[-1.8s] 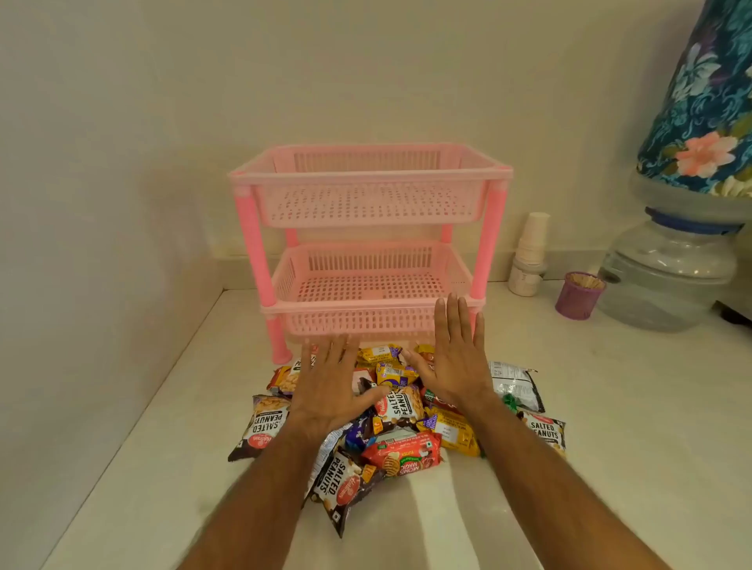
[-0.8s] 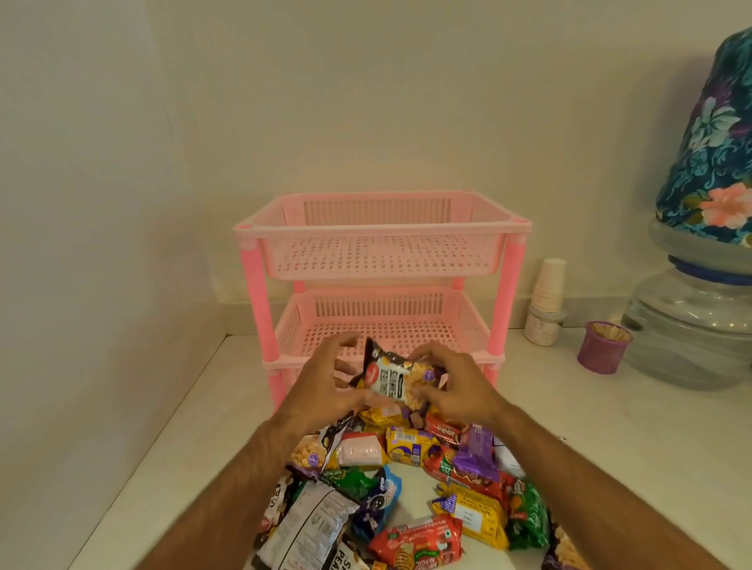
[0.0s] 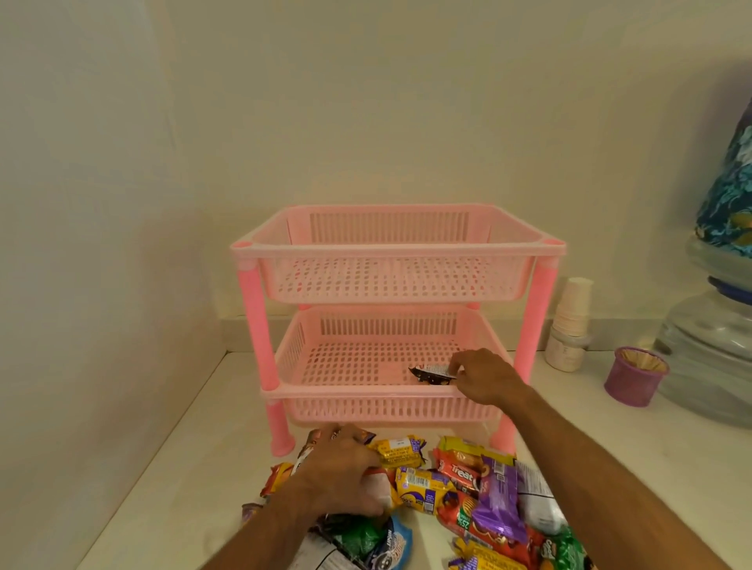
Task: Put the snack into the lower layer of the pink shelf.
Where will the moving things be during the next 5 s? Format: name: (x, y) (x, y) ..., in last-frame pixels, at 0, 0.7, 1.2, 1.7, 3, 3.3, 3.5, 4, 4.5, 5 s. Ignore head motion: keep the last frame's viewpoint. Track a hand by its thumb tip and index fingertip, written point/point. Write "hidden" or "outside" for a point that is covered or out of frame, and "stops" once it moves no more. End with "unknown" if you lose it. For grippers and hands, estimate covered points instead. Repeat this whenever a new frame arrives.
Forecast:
small red, white and yellow biscuit pack: (376, 488) (402, 370) (449, 350) (447, 346) hidden (460, 350) stops
yellow and purple biscuit pack: (398, 451) (398, 451) (410, 446) (408, 443) (414, 344) (409, 322) stops
salted peanuts packet: (335, 437) (335, 437) (335, 437) (335, 437) (349, 438) (350, 422) (362, 402) (368, 328) (391, 345) (401, 337)
salted peanuts packet: (326, 480) (326, 480) (326, 480) (326, 480) (326, 480) (326, 480) (326, 480) (326, 480) (349, 480) (364, 410)
left hand: (382, 510)/(369, 476) (411, 397)/(392, 366) (410, 455)/(399, 431) (417, 461)/(403, 428) (340, 444)/(348, 420) (338, 426)/(349, 410) (348, 406)/(361, 388) (365, 433)/(345, 433) (354, 500)/(362, 459) (373, 426)/(375, 382)
right hand: (463, 373)/(452, 374) (411, 363)/(413, 341) (436, 360)/(455, 347) (432, 348)/(435, 339) (428, 360)/(413, 336) (388, 357)/(384, 335) (372, 408)/(362, 371) (394, 320)/(401, 327) (409, 360)/(397, 349) (362, 375)/(357, 351)

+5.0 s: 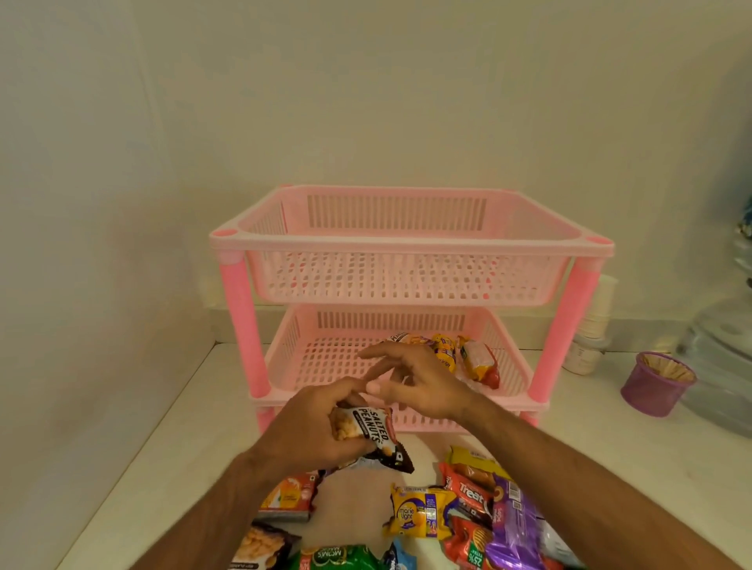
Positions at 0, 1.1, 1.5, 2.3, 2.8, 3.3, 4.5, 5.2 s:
salted peanuts packet: (367, 435) (373, 356) (367, 346) stops
small orange and red biscuit pack: (290, 495) (297, 492) (333, 421) (389, 368) (391, 378) hidden hidden hidden
green biscuit pack: (336, 558) (336, 558) (336, 558) (344, 563) (353, 508) (369, 423) (352, 381) (356, 415)
yellow and purple biscuit pack: (422, 511) (422, 511) (422, 511) (422, 511) (422, 511) (422, 511) (408, 476) (335, 366)
left hand: (375, 447)/(379, 395) (305, 518)/(316, 464) (355, 440)/(345, 387) outside/(343, 539) (351, 535)/(349, 487) (383, 449)/(358, 411) (401, 493)/(408, 443) (325, 416)/(298, 390)
right hand: (364, 387)/(359, 357) (383, 366)/(381, 350) (347, 377)/(350, 351) (383, 386)/(391, 356) (403, 374)/(382, 363) (362, 417)/(357, 395) (359, 368)/(368, 381) (340, 371)/(343, 345)

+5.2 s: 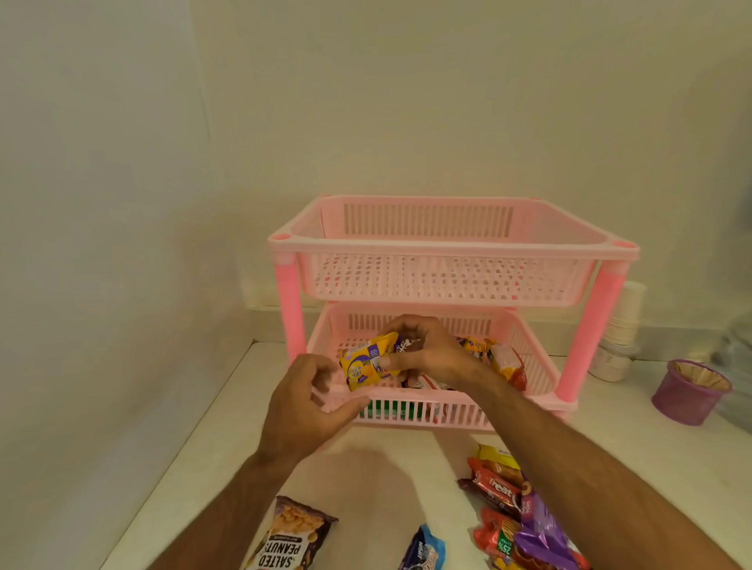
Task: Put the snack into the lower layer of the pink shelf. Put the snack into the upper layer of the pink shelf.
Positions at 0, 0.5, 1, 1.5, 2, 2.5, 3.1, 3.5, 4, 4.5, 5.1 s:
yellow and purple biscuit pack: (372, 360) (375, 371) (386, 369) stops
salted peanuts packet: (291, 537) (290, 536) (334, 445) (360, 365) (347, 328) (347, 349) (349, 354) stops
salted peanuts packet: hidden hidden hidden hidden hidden hidden hidden outside outside outside (334, 549)
blue Oreo pack: (423, 551) (423, 551) (423, 551) (423, 551) (423, 551) (423, 551) (423, 551) (423, 551) (423, 551) (416, 549) (380, 510)
red Good Day biscuit pack: (501, 536) (501, 536) (501, 536) (501, 536) (501, 536) (501, 536) (501, 536) (501, 536) (501, 536) (491, 514) (434, 510)
silver-backed salted peanuts packet: (588, 515) (588, 515) (588, 515) (588, 515) (588, 515) (588, 515) (588, 515) (588, 515) (588, 515) outside (496, 512)
purple snack pack: (543, 531) (543, 531) (543, 531) (543, 531) (543, 531) (543, 531) (543, 531) (543, 531) (543, 531) (506, 491) (437, 471)
red Treat biscuit pack: (493, 485) (493, 485) (493, 485) (493, 485) (493, 485) (493, 485) (493, 485) (493, 485) (493, 485) (463, 461) hidden
long yellow and orange biscuit pack: (499, 461) (499, 461) (499, 461) (499, 461) (499, 461) (499, 461) (499, 461) (499, 461) (499, 461) (489, 448) (499, 459)
left hand: (365, 404)/(340, 380) (304, 556)/(308, 507) (351, 458)/(333, 422) (322, 401)/(320, 405) (378, 503)/(362, 461) (379, 515)/(363, 470) (372, 477)/(359, 443) (379, 533)/(356, 493) outside/(382, 558) outside/(370, 530) outside/(335, 490)
right hand: (378, 364)/(380, 341) (383, 371)/(377, 363) (354, 386)/(352, 360) (364, 359)/(365, 340) (363, 338)/(356, 320) (357, 366)/(362, 361) (388, 363)/(400, 334) (484, 445)/(478, 404) outside/(575, 539) outside/(524, 545) outside/(445, 537)

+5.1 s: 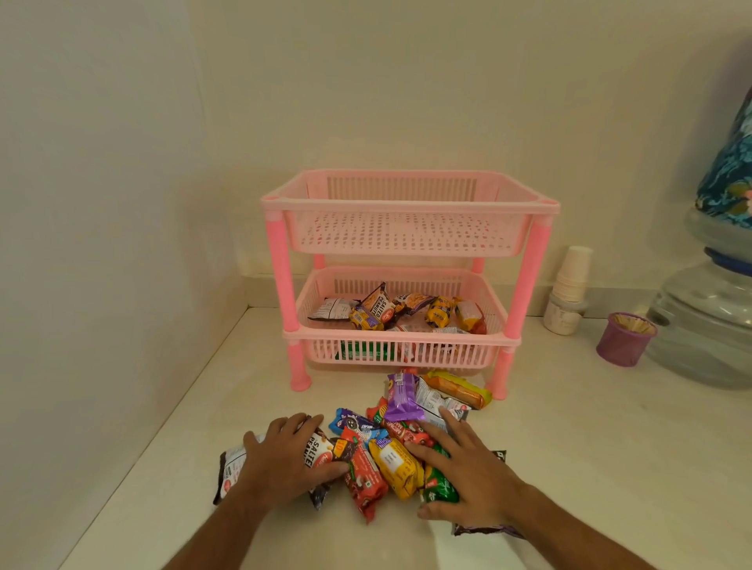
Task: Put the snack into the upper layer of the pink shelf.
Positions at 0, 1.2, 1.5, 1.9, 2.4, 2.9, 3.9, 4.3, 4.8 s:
salted peanuts packet: (320, 455) (367, 362) (405, 237) (455, 181) (472, 222) stops
blue Oreo pack: (357, 427) (356, 423) (356, 423) (366, 422) (366, 425) (381, 295) (450, 226) (473, 203) (473, 203)
red Good Day biscuit pack: (403, 429) (401, 425) (401, 425) (401, 425) (401, 425) (401, 425) (412, 425) (408, 422) (406, 251)
red Good Day biscuit pack: (363, 474) (355, 459) stops
silver-backed salted peanuts packet: (235, 470) (253, 441) stops
purple snack pack: (404, 396) (375, 374) (366, 368) stops
green biscuit pack: (438, 476) (447, 461) stops
salted peanuts packet: (484, 499) (485, 470) (485, 470) (485, 470) (485, 470) (485, 470) hidden hidden hidden
left hand: (345, 464)/(320, 413) (353, 374)/(361, 339) (346, 334)/(352, 324) (363, 425)/(369, 409) (362, 426)/(361, 414) (383, 305)/(377, 290) (389, 419)/(412, 407) (393, 420)/(408, 397) (403, 272)/(398, 247)
right hand: (420, 510)/(407, 438) (386, 366)/(376, 323) (453, 248)/(440, 247) (487, 182)/(479, 185) (439, 178)/(461, 202) (387, 277)/(380, 247) (449, 194)/(462, 204) (437, 176)/(454, 192) (399, 223)/(383, 187)

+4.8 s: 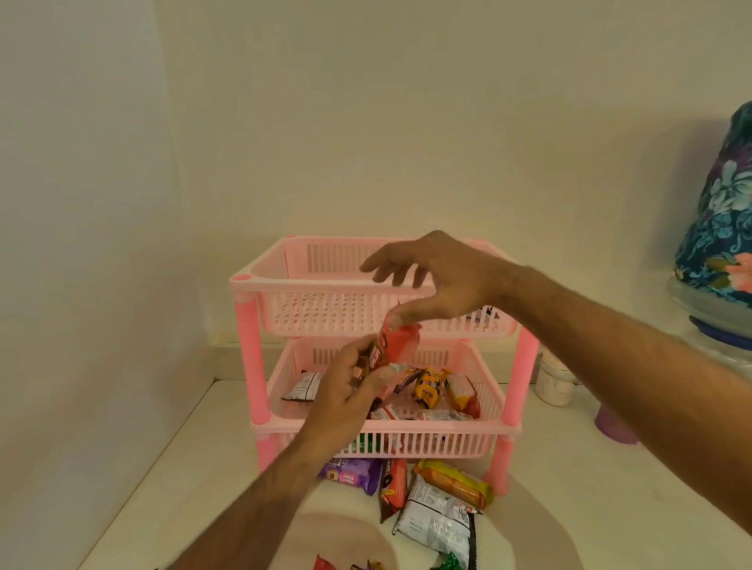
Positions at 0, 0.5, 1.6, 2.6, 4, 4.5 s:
red Good Day biscuit pack: (395, 343) (418, 239) (424, 272) (412, 272) stops
yellow and purple biscuit pack: outside outside (392, 505) (396, 218) (453, 274) (453, 274)
silver-backed salted peanuts packet: (438, 521) (438, 521) (438, 521) (438, 521) (460, 425) (399, 302)
left hand: (392, 366)/(386, 335) (412, 526)/(421, 463) (404, 527)/(406, 467) (413, 360)/(397, 353) (459, 437)/(448, 394) (415, 317)/(377, 293)
right hand: (387, 315)/(369, 271) (438, 221)/(440, 204) (397, 250)/(407, 259) (413, 209)/(416, 198) (426, 252)/(430, 245) (399, 290)/(402, 276)

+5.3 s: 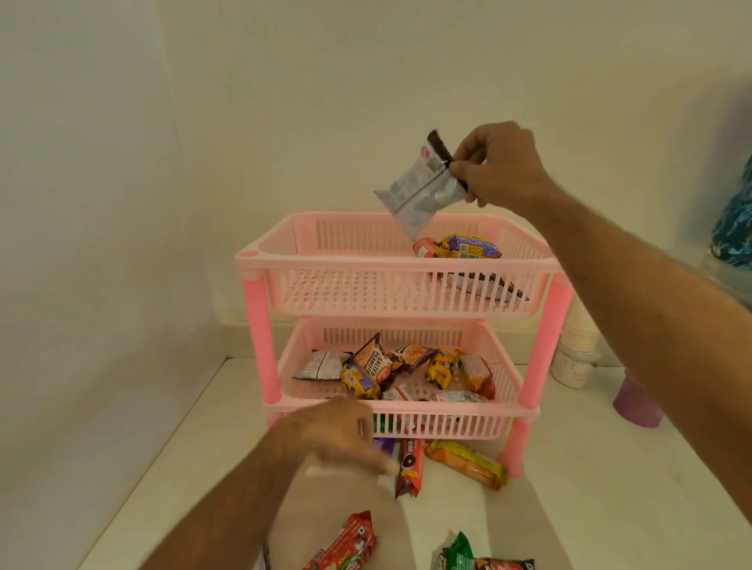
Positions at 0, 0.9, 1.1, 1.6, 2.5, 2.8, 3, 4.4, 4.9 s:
silver-backed salted peanuts packet: (423, 188) (407, 280) stops
red Good Day biscuit pack: (344, 544) (380, 407) (373, 310) (355, 259) (366, 272) stops
silver-backed salted peanuts packet: (239, 530) (239, 530) (239, 530) (239, 530) (237, 550) (282, 498) (343, 404) (392, 220) (389, 247)
left hand: (397, 468)/(369, 443) (396, 407)/(386, 365) (393, 322)/(356, 283) (345, 290)/(309, 279) (247, 550)/(253, 517) (303, 484)/(292, 457) (346, 399)/(332, 383) (422, 484)/(433, 443) (416, 509)/(423, 478)
right hand: (460, 168)/(459, 168) (390, 235)/(398, 225) (363, 267)/(365, 237) (345, 244)/(348, 227) (361, 247)/(363, 264) (347, 230)/(356, 229) (332, 255)/(336, 226) (412, 213)/(407, 213) (413, 240)/(401, 241)

